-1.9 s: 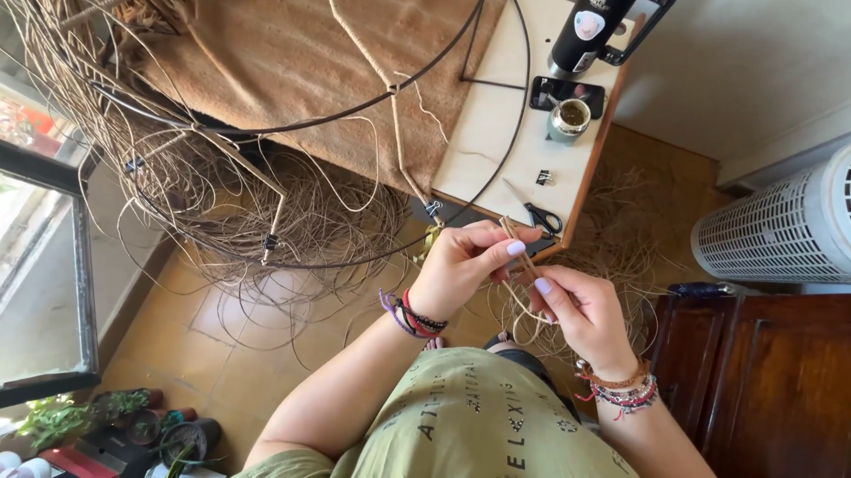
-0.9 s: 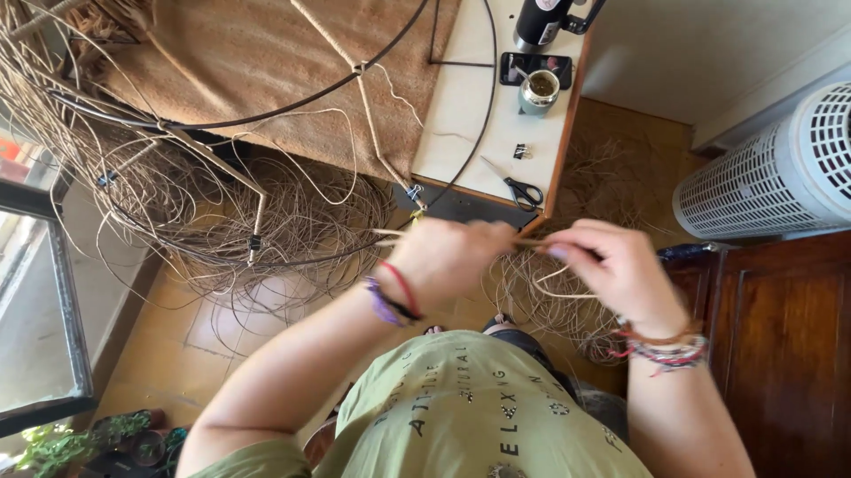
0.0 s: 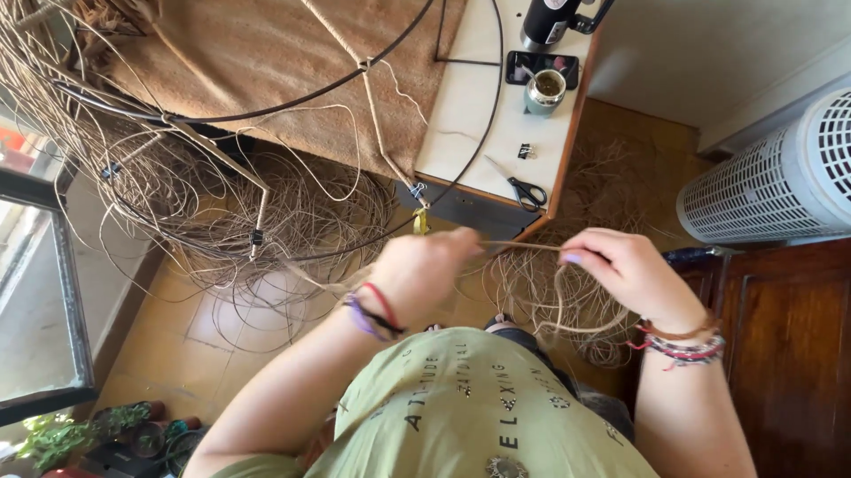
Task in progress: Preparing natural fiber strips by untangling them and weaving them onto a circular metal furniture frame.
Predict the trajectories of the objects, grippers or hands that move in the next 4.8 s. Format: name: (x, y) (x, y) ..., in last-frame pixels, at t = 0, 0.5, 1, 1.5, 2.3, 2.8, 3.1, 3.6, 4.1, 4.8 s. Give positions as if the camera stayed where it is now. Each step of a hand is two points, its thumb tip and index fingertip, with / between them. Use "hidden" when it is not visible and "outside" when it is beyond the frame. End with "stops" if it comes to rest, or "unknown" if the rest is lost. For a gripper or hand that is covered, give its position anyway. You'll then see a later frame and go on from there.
long folded tan fiber strip: (521, 244) (494, 229) (487, 248) (485, 224) (485, 225) (516, 240) (472, 214) (509, 225) (513, 257) (508, 253)
left hand: (464, 253)/(470, 252) (414, 231)/(410, 239) (443, 245)/(449, 250) (369, 219)/(370, 219) (332, 220)/(342, 215) (478, 324)/(482, 253) (306, 232)/(310, 236) (408, 253)/(426, 222) (523, 294)/(525, 203) (522, 328)/(506, 217)
right hand: (569, 253)/(560, 256) (574, 252)/(571, 247) (535, 255)/(535, 217) (596, 247)/(592, 253) (638, 245)/(635, 252) (560, 256)/(555, 255) (619, 235)/(617, 243) (597, 240)/(591, 239) (510, 258)/(513, 261) (506, 258)/(506, 258)

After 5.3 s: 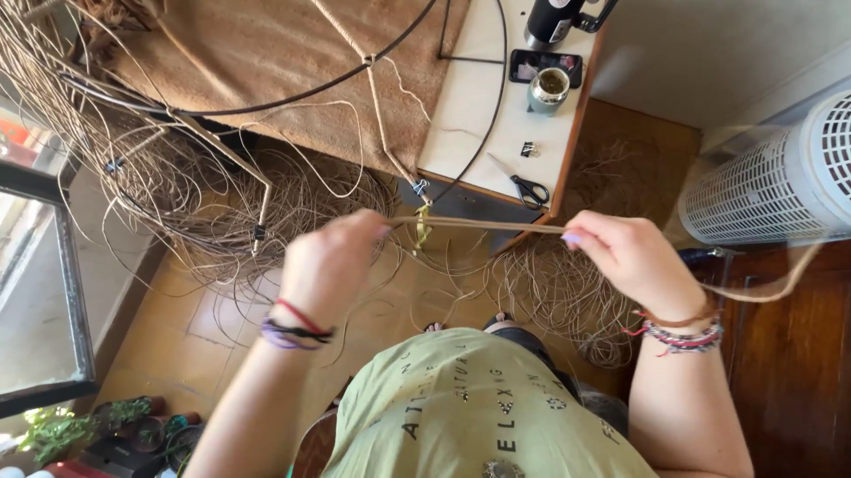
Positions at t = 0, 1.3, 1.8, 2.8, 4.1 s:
long folded tan fiber strip: (479, 224) (369, 173) (256, 137) outside outside
left hand: (379, 228)/(381, 231) (274, 205)/(271, 212) (144, 155)/(151, 163) outside outside
right hand: (573, 237)/(568, 245) (462, 149)/(451, 157) (351, 130)/(343, 133) outside outside

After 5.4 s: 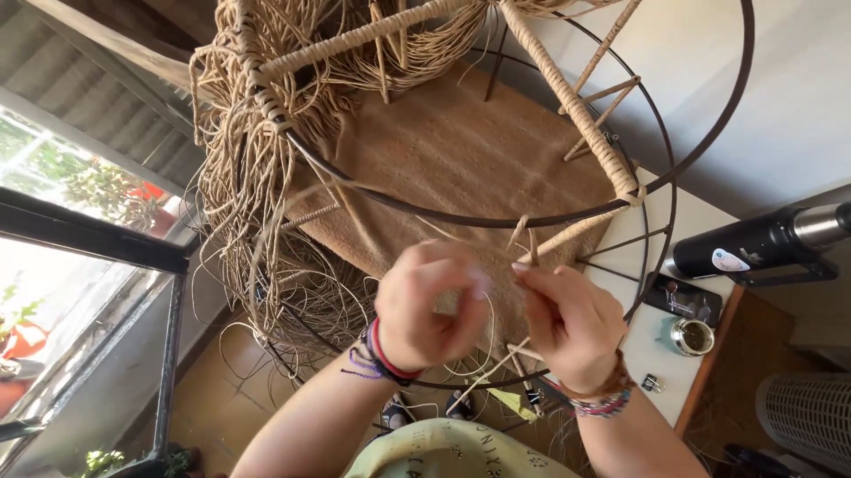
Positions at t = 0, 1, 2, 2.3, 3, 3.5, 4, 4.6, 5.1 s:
long folded tan fiber strip: (527, 246) (524, 251) (492, 252) (497, 246) (495, 253) (495, 251) (499, 255) stops
left hand: (466, 280)/(476, 271) (512, 278)/(510, 265) (438, 259)/(457, 268) (480, 256)/(500, 251) (478, 272)/(465, 280) (492, 278)/(469, 291) (491, 289)/(479, 296) (498, 290)/(479, 284) (478, 291)/(488, 252)
right hand: (534, 275)/(523, 276) (531, 290)/(525, 285) (488, 270)/(490, 268) (501, 270)/(495, 268) (499, 287)/(485, 272) (499, 287)/(487, 274) (501, 289)/(492, 276) (499, 289)/(491, 281) (505, 278)/(492, 278)

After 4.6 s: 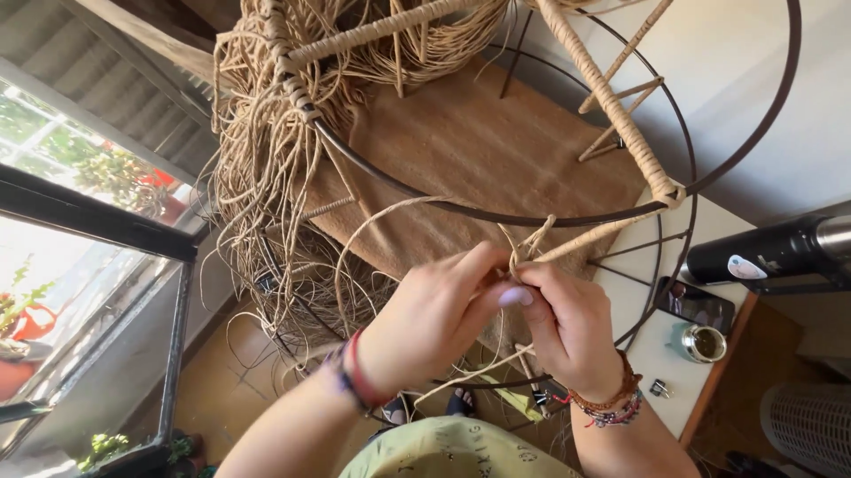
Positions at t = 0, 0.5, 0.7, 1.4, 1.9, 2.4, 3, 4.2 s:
left hand: (522, 294)/(500, 287) (500, 294)/(510, 255) (466, 285)/(460, 285) (417, 319)/(416, 322) (463, 314)/(464, 310) (497, 308)/(501, 296) (503, 293)/(476, 307) (460, 307)/(456, 299)

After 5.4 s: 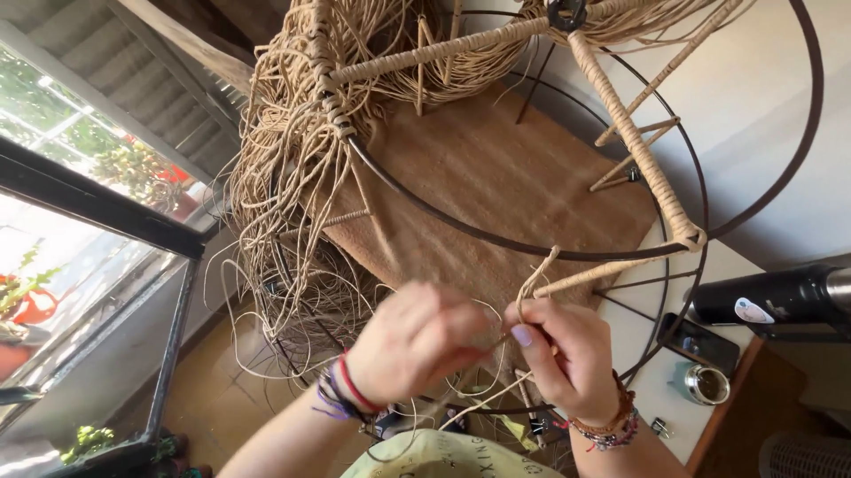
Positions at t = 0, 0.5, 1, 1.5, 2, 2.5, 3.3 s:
long folded tan fiber strip: (521, 303) (508, 274) (510, 295) (494, 297) (499, 290) (512, 263) (380, 230)
left hand: (490, 355)/(485, 324) (384, 238)/(402, 322) (373, 179)/(372, 266) (313, 138)/(328, 237) (424, 368)/(438, 392) (514, 280)/(534, 241) (347, 284)/(373, 308)
right hand: (519, 324)/(511, 335) (524, 314)/(533, 294) (552, 327)/(545, 305) (537, 326)/(532, 304) (489, 311)/(459, 320) (443, 338)/(447, 336) (385, 336)/(382, 292)

